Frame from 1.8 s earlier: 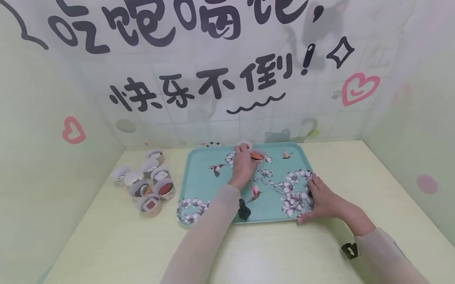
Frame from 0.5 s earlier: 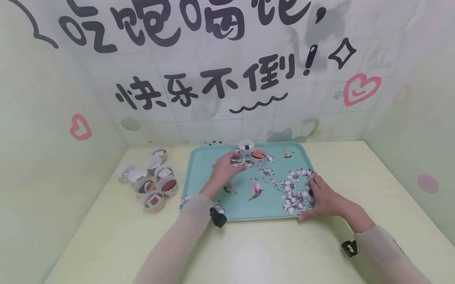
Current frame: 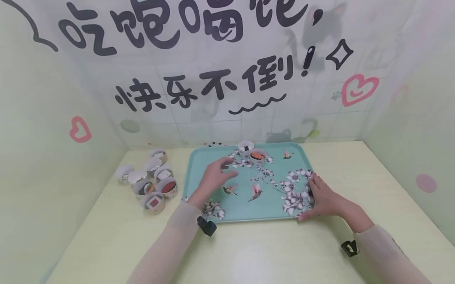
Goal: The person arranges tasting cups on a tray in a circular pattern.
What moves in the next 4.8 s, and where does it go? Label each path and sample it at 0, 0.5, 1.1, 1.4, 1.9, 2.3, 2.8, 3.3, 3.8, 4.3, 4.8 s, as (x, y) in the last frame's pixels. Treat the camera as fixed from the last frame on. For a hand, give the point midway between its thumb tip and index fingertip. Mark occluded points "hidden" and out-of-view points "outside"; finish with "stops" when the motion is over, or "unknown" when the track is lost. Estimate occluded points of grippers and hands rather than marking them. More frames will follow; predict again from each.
left hand: (230, 166) (217, 170) (197, 177) (184, 179) (158, 179) (139, 184) (127, 194) (133, 202) (140, 204) (146, 204) (152, 205)

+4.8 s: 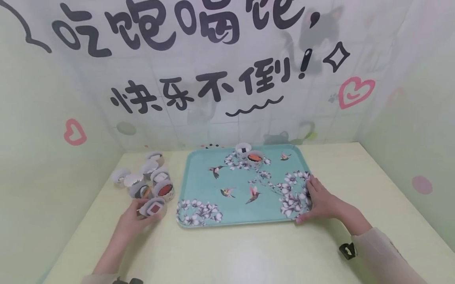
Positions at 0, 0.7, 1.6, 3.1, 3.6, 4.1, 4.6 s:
tasting cup with red-centered square sushi: (153, 208) (166, 201) (216, 187) (253, 176) (255, 175) stops
left hand: (148, 208) (162, 198) (212, 185) (248, 174) (249, 171) (246, 170) (233, 173)

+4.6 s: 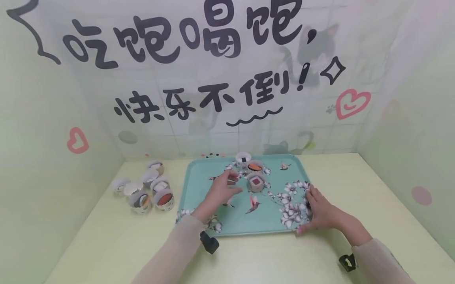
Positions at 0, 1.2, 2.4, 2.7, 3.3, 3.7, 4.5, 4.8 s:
left hand: (234, 181) (153, 192) (128, 202) (129, 202) (133, 200) (133, 200) (128, 198) (128, 197)

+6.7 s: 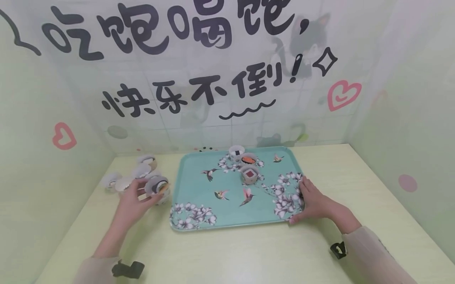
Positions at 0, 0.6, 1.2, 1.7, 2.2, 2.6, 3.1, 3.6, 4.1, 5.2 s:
tasting cup with black and yellow sushi: (158, 188) (172, 186) (183, 184) (195, 183) (208, 183) (218, 182) (233, 185) (240, 185) (245, 188) (248, 187)
left hand: (150, 187) (164, 186) (175, 184) (186, 183) (200, 182) (211, 181) (225, 185) (233, 185) (238, 187) (240, 186)

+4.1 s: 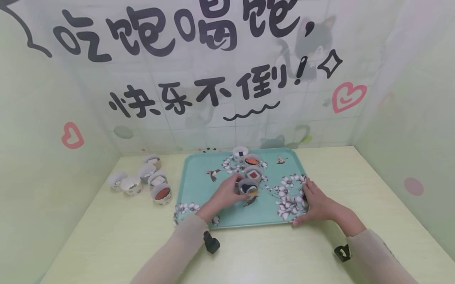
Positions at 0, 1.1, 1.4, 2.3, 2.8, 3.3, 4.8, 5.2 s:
left hand: (241, 188) (244, 187) (243, 187) (230, 185) (218, 184) (204, 183) (158, 179) (148, 184)

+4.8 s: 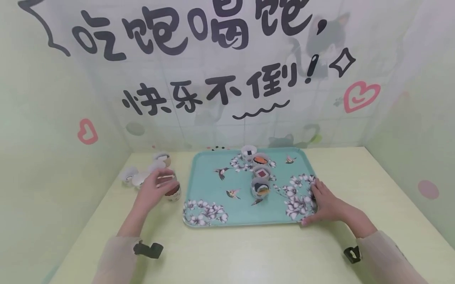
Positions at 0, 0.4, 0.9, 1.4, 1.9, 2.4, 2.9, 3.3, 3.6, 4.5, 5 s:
tasting cup with red roe sushi: (171, 190) (171, 190) (171, 190) (171, 190) (171, 191) (169, 192) (171, 190) (176, 188) (183, 187) (210, 189) (227, 191)
left hand: (168, 176) (158, 181) (158, 188) (163, 190) (165, 191) (162, 190) (165, 188) (169, 186) (176, 186) (205, 187) (222, 189)

